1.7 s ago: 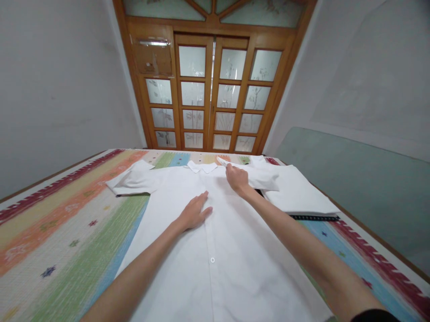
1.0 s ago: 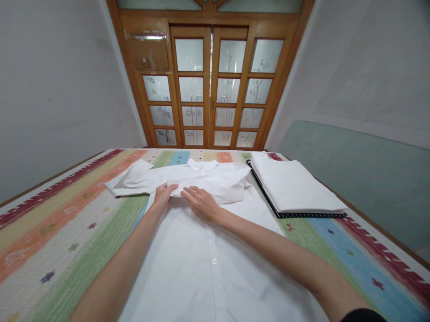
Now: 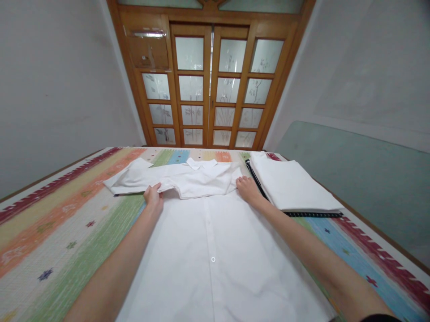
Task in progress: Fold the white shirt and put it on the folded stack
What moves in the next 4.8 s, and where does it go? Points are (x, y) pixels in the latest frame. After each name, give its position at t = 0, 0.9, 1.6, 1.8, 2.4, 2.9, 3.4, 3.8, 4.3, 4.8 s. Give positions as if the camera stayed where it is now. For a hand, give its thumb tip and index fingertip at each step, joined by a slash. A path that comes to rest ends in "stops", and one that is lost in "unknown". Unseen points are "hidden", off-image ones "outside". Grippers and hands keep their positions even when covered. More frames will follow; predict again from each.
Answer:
left hand: (162, 183)/(157, 182) (160, 181)/(161, 180) (162, 186)/(161, 184) (163, 187)/(164, 182) (161, 187)/(162, 183) (179, 189)/(180, 185) stops
right hand: (240, 185)/(238, 184) (246, 179)/(243, 175) (235, 170)/(229, 167) (234, 168)/(229, 165) (237, 165)/(236, 164) (225, 173)/(227, 169) (231, 183)/(234, 176) (246, 186)/(241, 176) (244, 179)/(242, 179) (244, 181)/(241, 181)

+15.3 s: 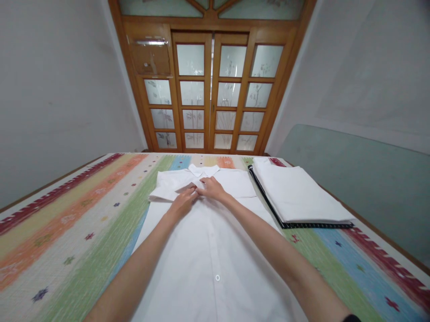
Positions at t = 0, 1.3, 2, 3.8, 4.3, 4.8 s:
left hand: (193, 198)/(200, 194) (191, 196)/(197, 188) (193, 198)/(191, 191) (160, 174)/(161, 176) (160, 174)/(163, 174) (166, 174)/(158, 178)
right hand: (199, 189)/(199, 182) (227, 166)/(224, 165) (243, 177)/(241, 176) unknown

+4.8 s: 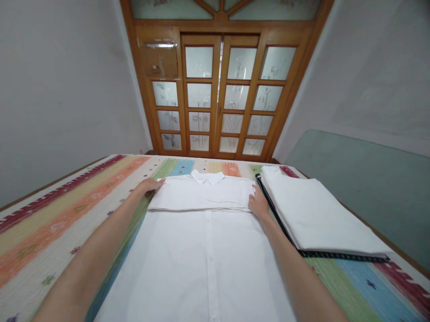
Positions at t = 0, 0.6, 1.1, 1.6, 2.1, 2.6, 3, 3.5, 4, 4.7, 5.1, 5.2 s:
left hand: (166, 180)/(158, 184) (168, 191)/(160, 190) (160, 182)/(157, 180) (157, 179)/(155, 177) (176, 192)/(173, 188) (179, 197)/(172, 189) (176, 199)/(170, 190) (178, 196)/(169, 190) (180, 198)/(172, 190) (188, 196)/(179, 190) (203, 199)/(198, 188) (203, 198)/(197, 187)
right hand: (251, 196)/(252, 185) (252, 196)/(254, 186) (252, 196)/(254, 187) (252, 196)/(254, 186) (249, 195)/(250, 189) (237, 199)/(235, 192) (236, 200)/(236, 191) (233, 199)/(237, 190) (231, 201)/(232, 192) (230, 201)/(230, 190) (217, 198)/(220, 188) (217, 197)/(220, 187)

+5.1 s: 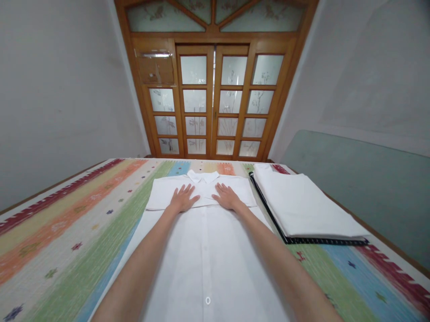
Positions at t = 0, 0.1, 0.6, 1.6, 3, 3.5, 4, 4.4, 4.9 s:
left hand: (199, 196)/(195, 188) (199, 196)/(193, 187) (197, 189)/(189, 183) (195, 187)/(188, 179) (195, 186)/(190, 179) stops
right hand: (213, 196)/(215, 187) (212, 194)/(215, 186) (215, 188)/(219, 182) (215, 185)/(219, 178) (215, 184)/(218, 178) (215, 184)/(219, 176) (216, 184)/(217, 178) stops

